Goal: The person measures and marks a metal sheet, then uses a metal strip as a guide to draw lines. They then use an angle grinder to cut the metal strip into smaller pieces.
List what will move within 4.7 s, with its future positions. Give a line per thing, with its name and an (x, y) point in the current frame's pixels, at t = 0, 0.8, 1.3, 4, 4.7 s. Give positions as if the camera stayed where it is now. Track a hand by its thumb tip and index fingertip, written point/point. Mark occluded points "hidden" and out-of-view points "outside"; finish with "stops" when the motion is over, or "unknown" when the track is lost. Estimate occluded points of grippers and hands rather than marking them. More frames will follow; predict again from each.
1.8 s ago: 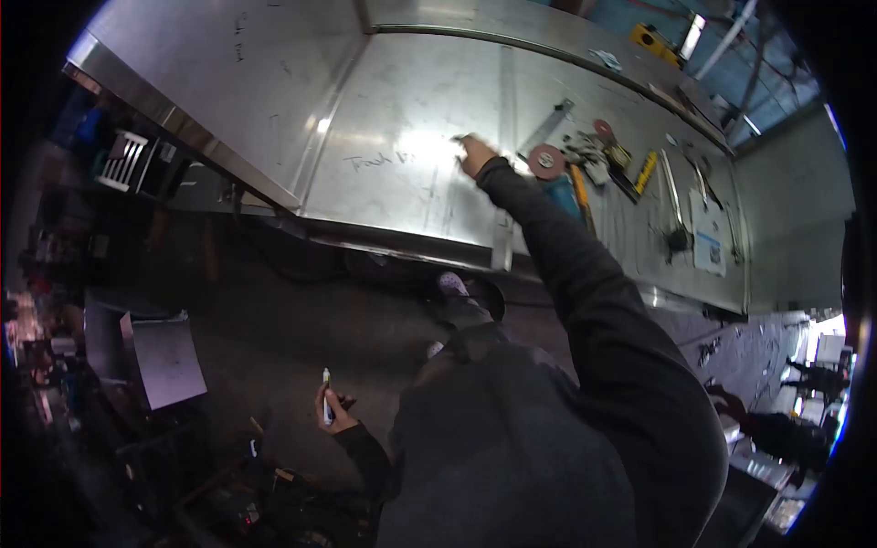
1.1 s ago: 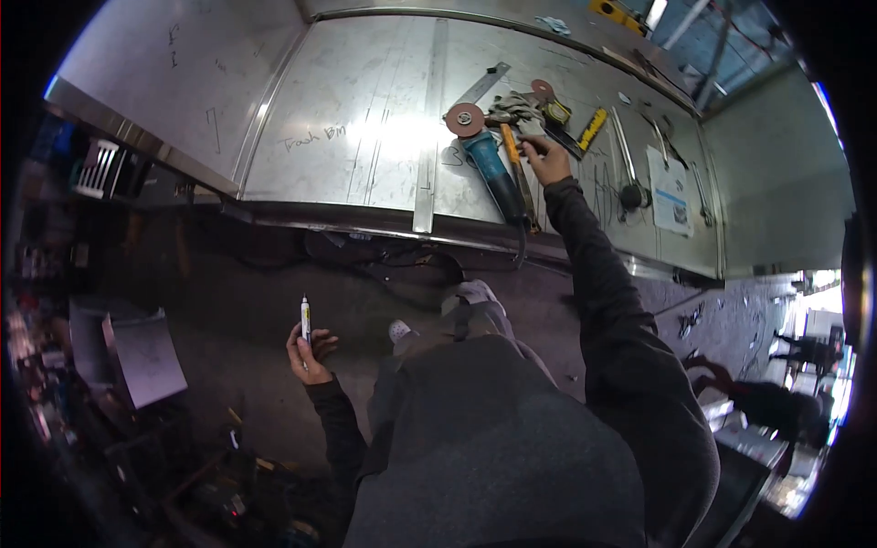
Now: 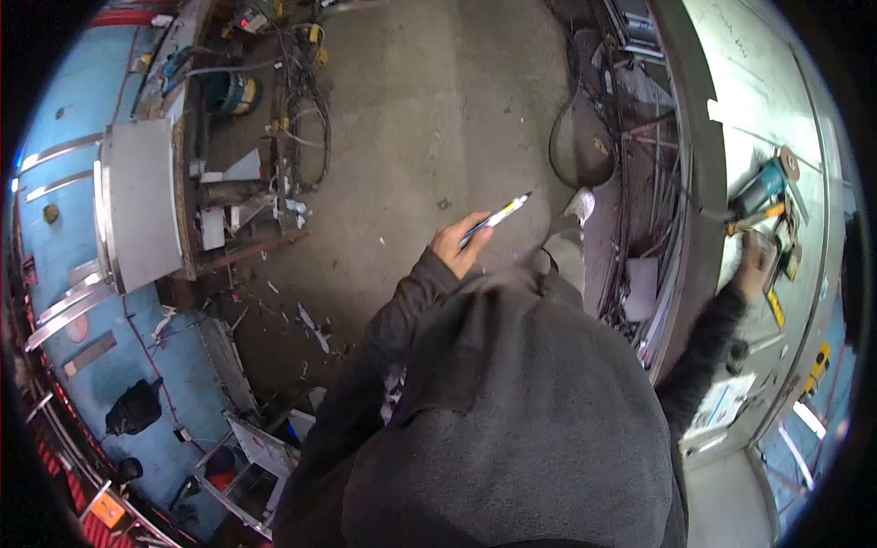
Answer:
white marker pen: (499, 216) (490, 328) (496, 327) hidden (781, 292)
left hand: (492, 230)/(490, 215) (468, 348)/(477, 337) (466, 339)/(484, 320) unknown
right hand: (748, 238)/(752, 236) (518, 350)/(523, 337) (528, 348)/(532, 337) unknown

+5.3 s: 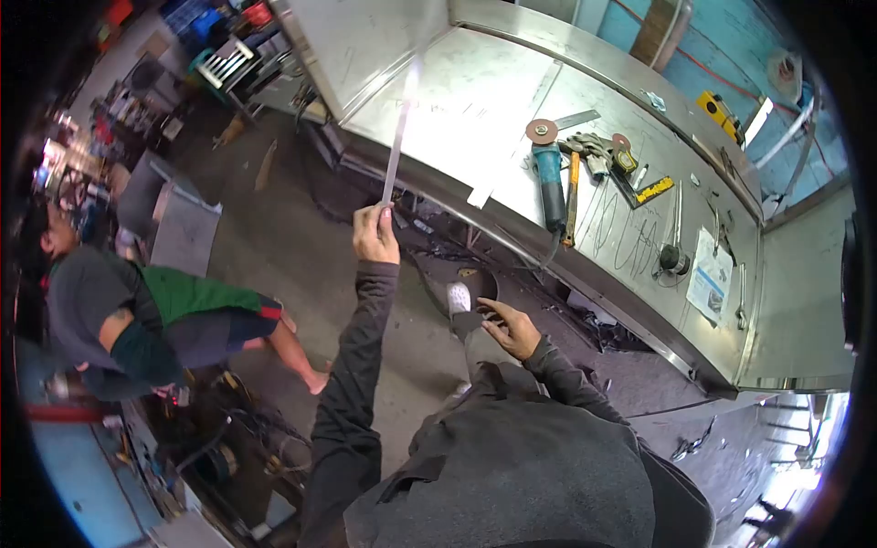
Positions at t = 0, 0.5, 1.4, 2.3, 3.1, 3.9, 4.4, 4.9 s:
long thin metal strip: (403, 123) (419, 75) (432, 63) (422, 73) (408, 116) (570, 169) (631, 236) (643, 259)
left hand: (388, 210)/(387, 203) (401, 94)/(406, 85) (418, 75)/(423, 67) (418, 75)/(420, 68) (420, 82)/(429, 73) (578, 144)/(580, 151) (555, 205)/(529, 192) (561, 208)/(531, 187)
right hand: (485, 325)/(483, 302) (456, 135)/(455, 122) (466, 118)/(469, 114) (466, 117)/(468, 115) (401, 166)/(403, 167) (523, 259)/(526, 259) (586, 311)/(585, 310) (631, 308)/(636, 304)

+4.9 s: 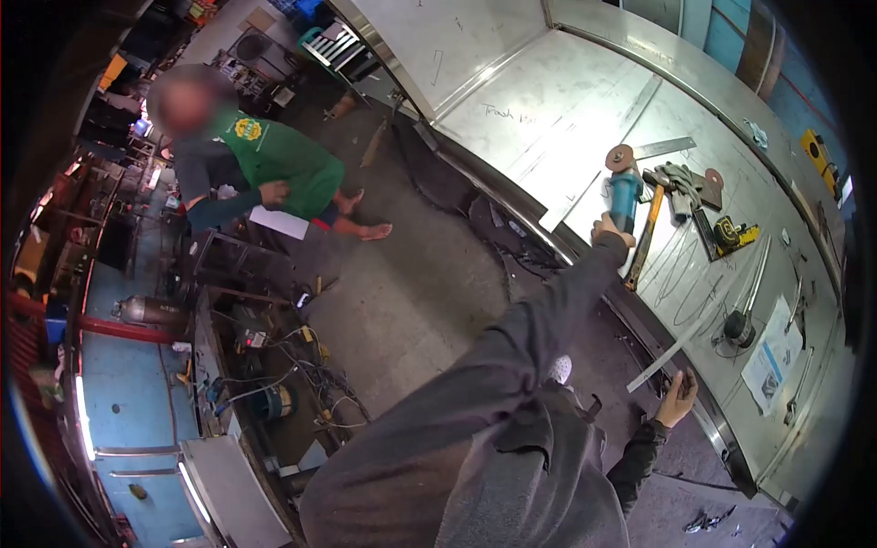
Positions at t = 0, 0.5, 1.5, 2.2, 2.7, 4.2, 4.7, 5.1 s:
long thin metal strip: (699, 326) (699, 326) (683, 327) (667, 353) (667, 351) (717, 309) stops
teal angle grinder: (622, 199) (592, 304) (585, 333) (595, 359) (582, 363) (553, 283) (581, 281) (583, 282)
left hand: (632, 246)/(607, 217) (580, 368)/(585, 334) (580, 358)/(596, 325) (582, 376)/(612, 352) (570, 374)/(605, 354) (562, 314)/(570, 278) (588, 312)/(597, 273) (590, 314)/(599, 278)
right hand: (676, 371)/(684, 368) (600, 291)/(635, 259) (646, 368)/(645, 363) (628, 396)/(625, 389) (626, 395)/(624, 389) (686, 361)/(680, 357) (686, 359)/(676, 359) (687, 358)/(675, 362)

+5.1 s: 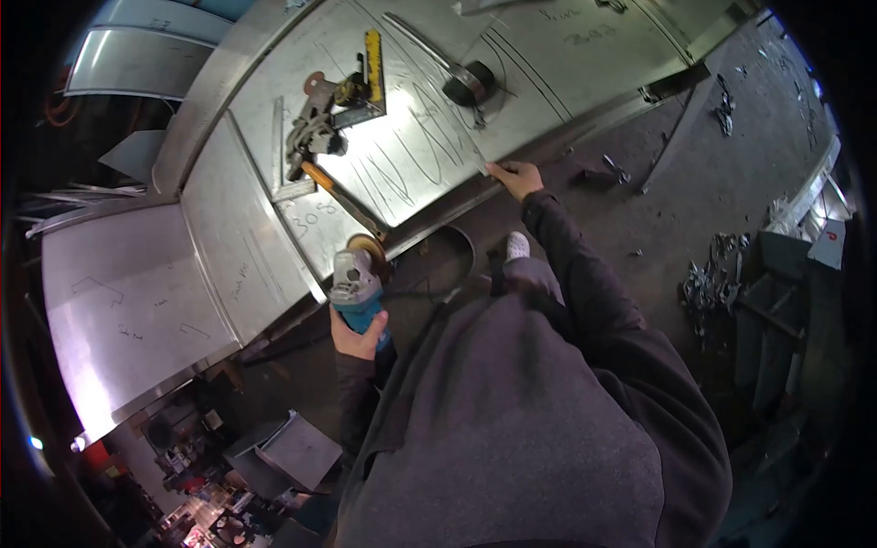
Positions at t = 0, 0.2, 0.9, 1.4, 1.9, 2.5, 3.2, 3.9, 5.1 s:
long thin metal strip: (445, 103) (466, 136) (482, 178) (485, 202) (484, 203) (501, 210) (496, 215) (525, 234) (508, 217)
teal angle grinder: (359, 301) (360, 303) (462, 270) (451, 244) (459, 257) (433, 244) (479, 285) (446, 214) (398, 251)
left hand: (382, 314)/(352, 291) (383, 316)/(353, 292) (469, 292)/(448, 250) (463, 268)/(438, 230) (466, 284)/(444, 245) (446, 269)/(419, 228) (474, 310)/(465, 263) (455, 240)/(428, 200) (416, 270)/(391, 232)
right hand: (486, 166)/(495, 176) (511, 208)/(514, 208) (520, 244)/(513, 240) (531, 289)/(527, 280) (532, 299)/(530, 291) (540, 311)/(549, 300) (539, 327)/(551, 326) (570, 337)/(583, 337) (573, 347)/(588, 348)

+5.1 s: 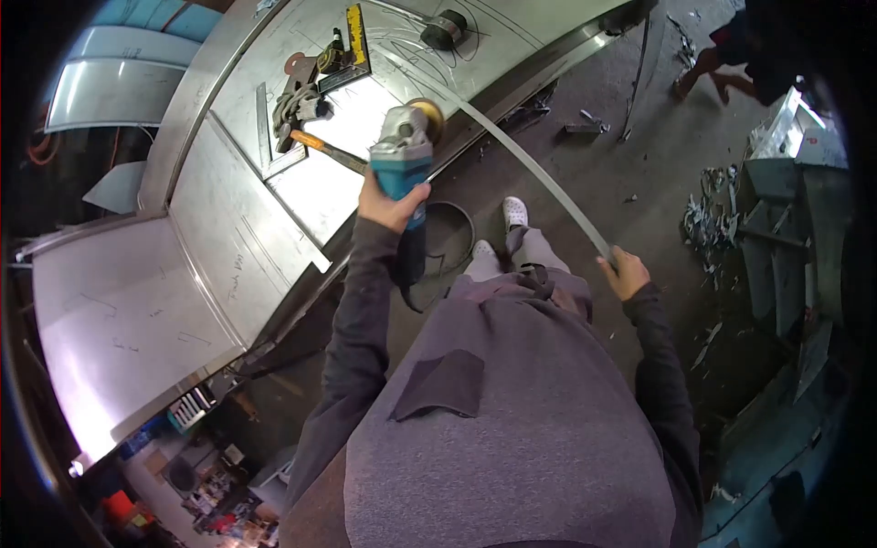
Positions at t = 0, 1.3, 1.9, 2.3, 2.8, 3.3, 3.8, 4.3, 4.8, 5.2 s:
long thin metal strip: (504, 140) (545, 154) (545, 183) (556, 186) (551, 186) (553, 194) (552, 197) (547, 190) (540, 159) (537, 150)
teal angle grinder: (403, 171) (444, 151) (494, 179) (444, 129) (451, 138) (436, 123) (452, 144) (414, 115) (421, 211) (344, 281)
left hand: (424, 184)/(393, 157) (460, 174)/(427, 142) (494, 205)/(472, 160) (455, 151)/(421, 122) (463, 168)/(426, 136) (445, 150)/(409, 125) (456, 167)/(420, 137) (428, 135)/(389, 119) (435, 223)/(425, 210) (340, 270)/(349, 254)
right hand: (601, 258)/(616, 258) (557, 169)/(563, 180) (562, 206)/(569, 220) (585, 221)/(591, 243) (592, 229)/(597, 252) (596, 240)/(598, 262) (594, 240)/(596, 264) (593, 240)/(597, 264) (576, 243)/(578, 253) (590, 232)/(582, 225)

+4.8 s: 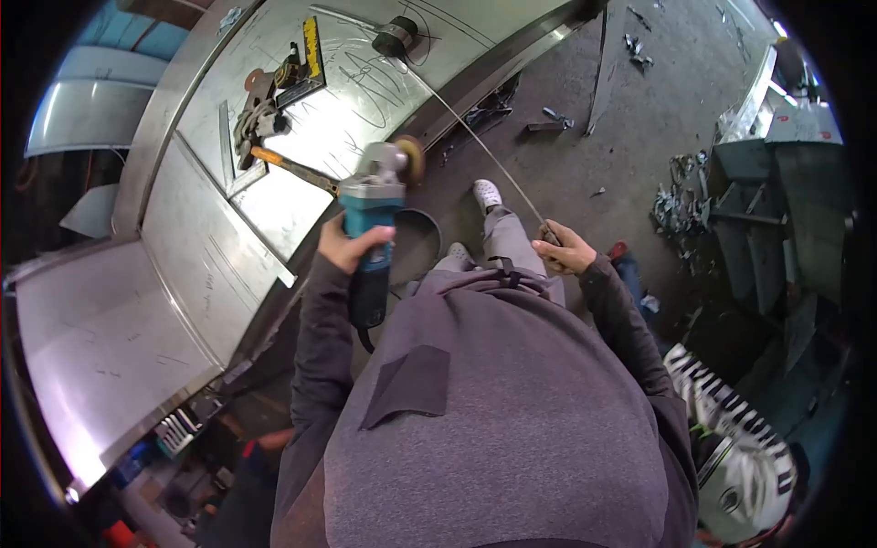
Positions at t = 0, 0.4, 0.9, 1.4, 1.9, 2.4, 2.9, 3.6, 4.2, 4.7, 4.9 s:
long thin metal strip: (493, 158) (491, 149) (590, 128) (524, 113) (398, 112) (288, 97) (336, 82) (275, 185) (361, 248) (339, 158) (270, 133)
teal angle grinder: (373, 219) (305, 294) (313, 283) (292, 274) (260, 331) (219, 295) (213, 284) (220, 295) stops
left hand: (387, 231)/(379, 218) (299, 283)/(309, 267) (304, 270)/(318, 264) (282, 261)/(299, 254) (261, 356)/(270, 314) (244, 297)/(209, 297) (237, 293)/(213, 281) (240, 289)/(232, 282) (286, 324)/(273, 321) (355, 283)/(353, 273) (313, 240)/(310, 236)
right hand: (536, 239)/(539, 249) (550, 227)/(542, 221) (613, 206)/(617, 191) (571, 201)/(563, 202) (489, 193)/(486, 193) (376, 123)/(388, 115) (320, 97)/(326, 83) (268, 203)/(272, 180) (351, 263)/(338, 242) (379, 198)/(334, 173) (358, 185)/(327, 157)

